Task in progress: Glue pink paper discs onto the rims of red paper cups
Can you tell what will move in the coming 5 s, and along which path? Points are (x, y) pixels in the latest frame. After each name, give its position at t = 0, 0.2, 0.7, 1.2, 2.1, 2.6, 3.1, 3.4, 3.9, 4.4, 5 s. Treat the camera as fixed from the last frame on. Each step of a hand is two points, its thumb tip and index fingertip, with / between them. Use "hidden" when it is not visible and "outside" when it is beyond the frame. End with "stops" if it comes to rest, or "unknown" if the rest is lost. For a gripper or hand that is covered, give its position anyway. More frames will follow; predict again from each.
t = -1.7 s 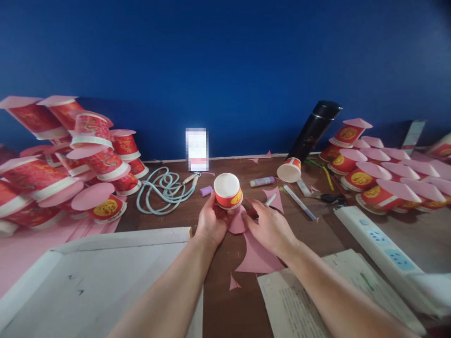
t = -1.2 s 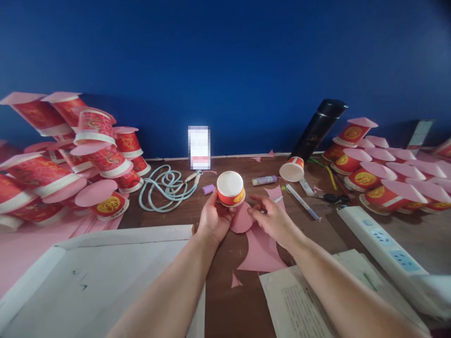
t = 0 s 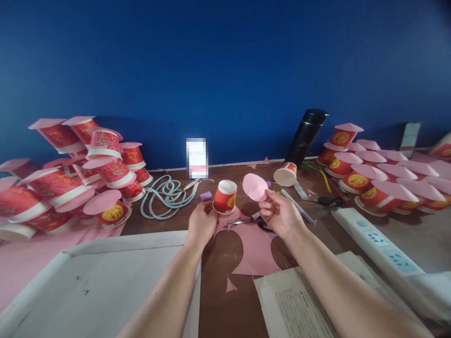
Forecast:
pink paper disc: (255, 187) (254, 188) (239, 198) (240, 214) (242, 245) stops
purple glue stick: (268, 184) (268, 184) (268, 184) (268, 184) (268, 184) (268, 184) (268, 184) (259, 186) (256, 177) (233, 224) (230, 225)
right hand: (266, 191)/(270, 193) (265, 191)/(270, 194) (257, 198)/(257, 203) (281, 186)/(279, 186) (291, 201)/(292, 199) (285, 190)/(282, 184) (268, 198)/(263, 192) (266, 189)/(261, 179) (256, 183)/(255, 176) (234, 235)/(227, 217) (236, 228)/(224, 216)

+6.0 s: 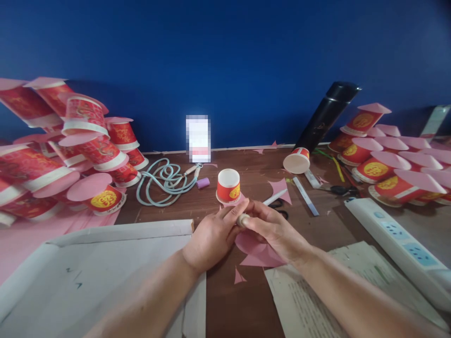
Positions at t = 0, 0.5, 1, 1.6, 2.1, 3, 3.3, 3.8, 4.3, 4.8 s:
purple glue stick: (242, 222) (242, 221) (230, 220) (214, 199) (216, 197) (218, 201) stops
left hand: (242, 225)/(250, 200) (241, 224)/(249, 201) (234, 223)/(237, 199) (225, 196)/(210, 178) (228, 194)/(217, 175) (226, 199)/(220, 179) (227, 199)/(221, 182) (229, 201)/(221, 187) (231, 201)/(218, 190) (231, 200)/(217, 189)
right hand: (243, 217)/(238, 213) (242, 214)/(238, 215) (256, 193)/(253, 189) (247, 174)/(249, 175) (248, 179)/(244, 179) (238, 186)/(233, 173) (240, 188)/(233, 176) (245, 189)/(236, 179) (245, 183)/(235, 181) (240, 192)/(228, 180)

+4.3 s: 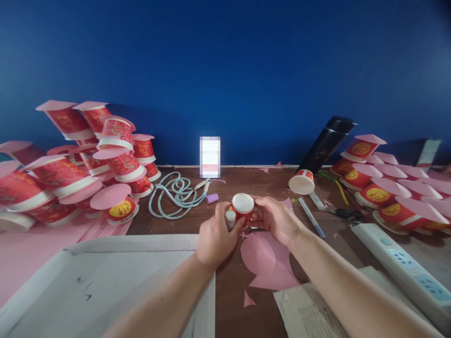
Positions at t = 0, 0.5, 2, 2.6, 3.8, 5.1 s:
purple glue stick: (230, 219) (229, 217) (227, 217) (229, 217) (229, 218) (237, 230)
left hand: (241, 218)/(229, 207) (241, 218)/(228, 206) (246, 219)/(223, 194) (244, 218)/(227, 204) (244, 220)/(226, 207) (241, 225)/(241, 203)
right hand: (255, 202)/(245, 199) (251, 210)/(238, 198) (259, 202)/(253, 193) (255, 205)/(248, 199) (249, 205)/(244, 199) (260, 212)/(250, 196)

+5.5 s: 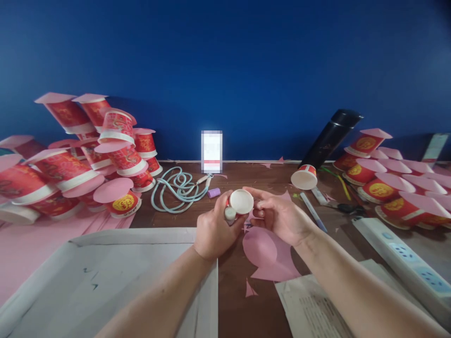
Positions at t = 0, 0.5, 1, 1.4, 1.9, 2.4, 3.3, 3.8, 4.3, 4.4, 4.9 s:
purple glue stick: (230, 216) (232, 216) (226, 215) (237, 223) (239, 225) (239, 225) (218, 210) (222, 205) (228, 210) (229, 210) (231, 215)
left hand: (244, 213)/(229, 193) (243, 215)/(230, 197) (236, 214)/(224, 196) (235, 218)/(237, 208) (234, 220)/(235, 218) (237, 219)/(234, 223) (234, 209)/(223, 192) (236, 206)/(230, 189) (242, 213)/(234, 199) (242, 214)/(233, 201) (245, 215)/(230, 203)
right hand: (259, 203)/(247, 189) (255, 207)/(245, 191) (266, 193)/(265, 185) (243, 222)/(237, 217) (245, 222)/(241, 220) (243, 222)/(243, 222) (257, 206)/(252, 205) (257, 201)/(254, 188) (257, 203)/(250, 192) (257, 204)/(250, 191) (259, 206)/(250, 190)

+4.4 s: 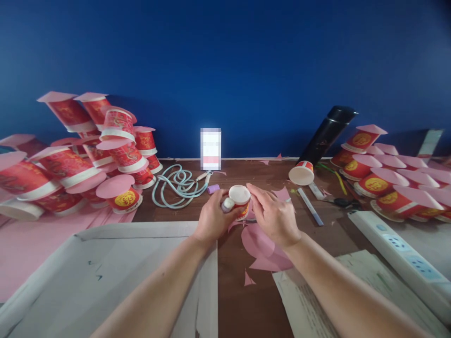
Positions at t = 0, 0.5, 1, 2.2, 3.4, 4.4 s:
right hand: (255, 198)/(248, 186) (257, 200)/(248, 185) (258, 196)/(255, 190) (249, 204)/(250, 203) (255, 201)/(254, 201) (258, 201)/(258, 199)

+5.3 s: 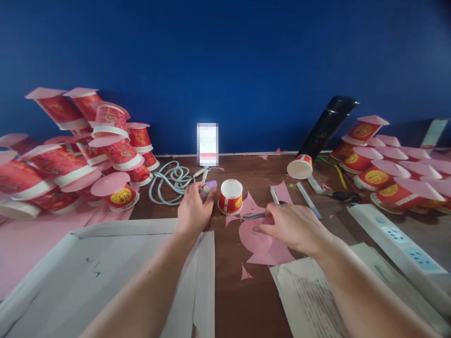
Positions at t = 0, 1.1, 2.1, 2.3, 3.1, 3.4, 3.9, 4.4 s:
pink paper disc: (255, 235) (255, 235) (255, 252) (255, 253) (256, 258) (257, 259) (256, 256) (252, 234)
left hand: (213, 189)/(205, 185) (238, 224)/(245, 224) (248, 253)/(243, 233) (255, 266)/(246, 234) (249, 273)/(247, 239) (249, 270)/(248, 239) (246, 263)/(250, 238) (245, 231)/(242, 227)
right hand: (253, 226)/(272, 222) (261, 211)/(271, 230) (253, 222)/(263, 235) (252, 221)/(261, 232) (247, 222)/(256, 237) (246, 223)/(255, 239) (247, 223)/(256, 237) (258, 200)/(259, 211)

